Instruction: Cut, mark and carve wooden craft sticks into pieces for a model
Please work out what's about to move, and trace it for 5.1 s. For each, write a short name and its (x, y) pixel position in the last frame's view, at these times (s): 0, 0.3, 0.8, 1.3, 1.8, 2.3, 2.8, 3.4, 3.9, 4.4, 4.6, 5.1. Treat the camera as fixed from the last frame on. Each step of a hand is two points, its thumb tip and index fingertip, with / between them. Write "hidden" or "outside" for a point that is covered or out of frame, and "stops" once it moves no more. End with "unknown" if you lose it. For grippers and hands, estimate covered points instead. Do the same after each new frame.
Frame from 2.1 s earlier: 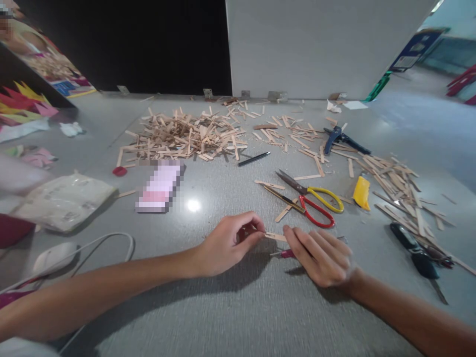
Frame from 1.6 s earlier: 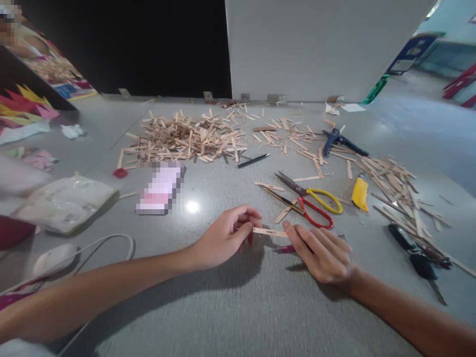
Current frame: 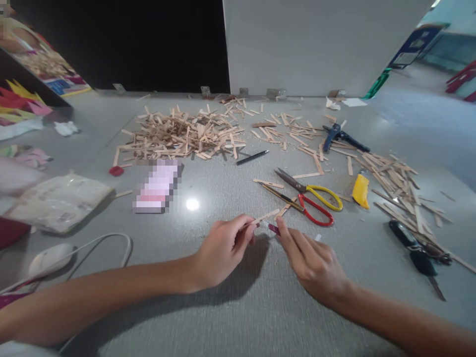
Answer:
wooden craft stick: (264, 217) (264, 220) (260, 216) (270, 223) (264, 232) (260, 223) (260, 213) (270, 221) (264, 221) (266, 227) stops
maroon craft knife: (275, 229) (273, 229) (276, 225) (289, 216) (301, 222) (295, 230) (294, 235) (287, 246) (273, 236) (275, 240) stops
left hand: (255, 225)/(254, 240) (253, 225)/(252, 244) (253, 217)/(248, 243) (258, 223)/(264, 232) (268, 238)/(272, 234) (280, 236)/(272, 237) (266, 231)/(262, 251) (263, 237)/(251, 264) (253, 232)/(250, 249) (255, 236)/(252, 253) stops
right hand: (288, 236)/(276, 214) (290, 238)/(276, 219) (292, 234)/(277, 215) (281, 222)/(275, 222) (282, 231)/(281, 231) (265, 242)/(273, 248) (287, 237)/(280, 250) (287, 252)/(269, 253) (273, 237)/(280, 266) (273, 239)/(283, 265) (272, 237)/(283, 265) (271, 239)/(290, 263)

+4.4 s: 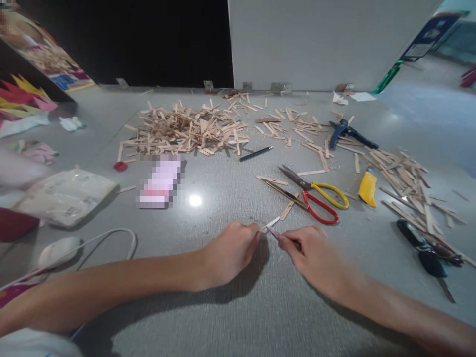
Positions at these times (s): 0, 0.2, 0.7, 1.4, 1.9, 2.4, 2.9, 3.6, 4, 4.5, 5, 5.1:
wooden craft stick: (269, 224) (269, 224) (269, 224) (267, 218) (262, 207) (268, 209) (268, 208) (271, 209) stops
maroon craft knife: (278, 237) (278, 238) (277, 238) (277, 236) (284, 229) (284, 230) (281, 231) (283, 230) (281, 232) (281, 238) stops
left hand: (258, 233)/(255, 250) (259, 233)/(253, 251) (258, 233)/(253, 251) (268, 231)/(265, 253) (268, 221)/(266, 236) (267, 223)/(261, 245) (271, 221)/(264, 242) (267, 224)/(259, 248) (272, 222)/(265, 247) (279, 228)/(270, 247) (284, 230)/(269, 250) (284, 231)/(269, 249)
right hand: (276, 236)/(286, 262) (276, 234)/(286, 263) (274, 236)/(293, 261) (274, 232)/(284, 259) (279, 228)/(289, 251) (280, 231)/(285, 252) (276, 230)/(285, 253) (281, 231)/(286, 253) (277, 232)/(284, 254) (275, 237)/(278, 263) (274, 242)/(273, 258) (274, 242)/(272, 258)

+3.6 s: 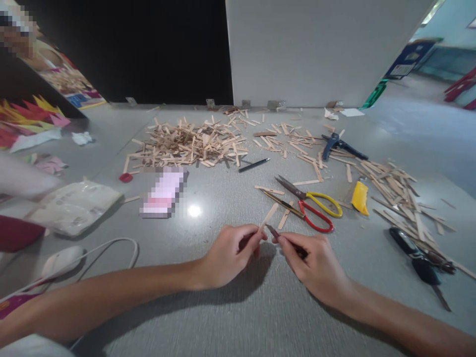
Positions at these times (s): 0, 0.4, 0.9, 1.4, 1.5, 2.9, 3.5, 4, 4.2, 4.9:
wooden craft stick: (268, 217) (269, 217) (267, 218) (267, 219) (267, 220) (271, 220) (271, 221) (272, 223) (275, 237) (273, 236)
maroon craft knife: (280, 238) (278, 240) (278, 245) (278, 248) (278, 249) (280, 238) (278, 240) (295, 228) stops
left hand: (265, 232)/(257, 256) (268, 230)/(263, 254) (275, 235)/(267, 254) (279, 237)/(267, 257) (280, 238)/(267, 256) (263, 232)/(262, 250) (269, 232)/(266, 252) (268, 232)/(267, 248) (267, 244)/(261, 263) (260, 238)/(263, 247)
right hand: (278, 239)/(283, 260) (274, 240)/(281, 262) (272, 244)/(275, 270) (271, 249)/(271, 266) (271, 250)/(270, 266) (278, 241)/(265, 250) (275, 240)/(272, 257) (284, 232)/(279, 232) (282, 227)/(285, 238) (279, 227)/(292, 245)

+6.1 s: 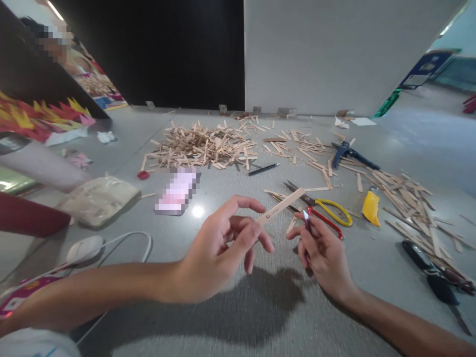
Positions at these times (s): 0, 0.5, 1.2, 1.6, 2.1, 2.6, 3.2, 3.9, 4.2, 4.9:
wooden craft stick: (281, 206) (280, 207) (255, 245) (256, 236) (266, 214) (270, 218) (272, 218) (272, 218) (270, 215) (285, 231)
maroon craft knife: (309, 225) (305, 225) (307, 237) (304, 227) (285, 239) (288, 243) (290, 245) (288, 243) (287, 243) (307, 228)
left hand: (270, 222)/(262, 216) (261, 223)/(262, 219) (271, 208)/(249, 219) (278, 235)/(262, 223) (277, 227)/(270, 229) (272, 227)/(258, 246) (264, 228)/(260, 242) (265, 226)/(259, 240) (270, 225)/(261, 243) (277, 234)/(274, 251)
right hand: (300, 225)/(293, 216) (294, 225)/(289, 216) (293, 236)/(285, 230) (297, 233)/(292, 210) (288, 247)/(276, 230) (288, 246)/(274, 227) (288, 246)/(274, 227) (281, 245)/(270, 230) (280, 247)/(269, 229) (293, 230)/(290, 232)

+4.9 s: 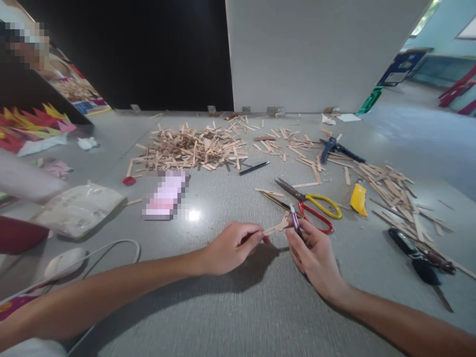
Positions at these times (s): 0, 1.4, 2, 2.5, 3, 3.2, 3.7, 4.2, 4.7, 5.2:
left hand: (268, 231)/(267, 249) (255, 228)/(258, 236) (263, 243)/(271, 241) (263, 242)/(265, 244) (261, 242)/(264, 245) (262, 241)/(263, 246) (263, 240)/(276, 238) (263, 241)/(278, 236) (262, 241)/(280, 234) (263, 239)/(275, 231)
right hand: (283, 226)/(282, 229) (278, 227)/(285, 242) (280, 228)/(287, 242) (277, 230)/(285, 244) (274, 233)/(281, 243) (274, 232)/(280, 243) (279, 228)/(285, 241) (277, 229)/(283, 242) stops

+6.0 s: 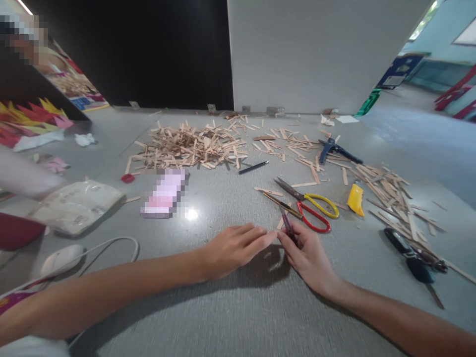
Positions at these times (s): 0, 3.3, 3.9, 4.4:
wooden craft stick: (274, 235) (246, 194) (241, 209) (248, 211)
maroon craft knife: (289, 227) (276, 236) stops
left hand: (259, 247)/(280, 237) (238, 200)/(244, 189) (238, 206)/(243, 206) (246, 210)/(242, 213)
right hand: (274, 230)/(281, 242) (279, 281)/(254, 261) (292, 256)/(280, 259) (294, 209)/(291, 212)

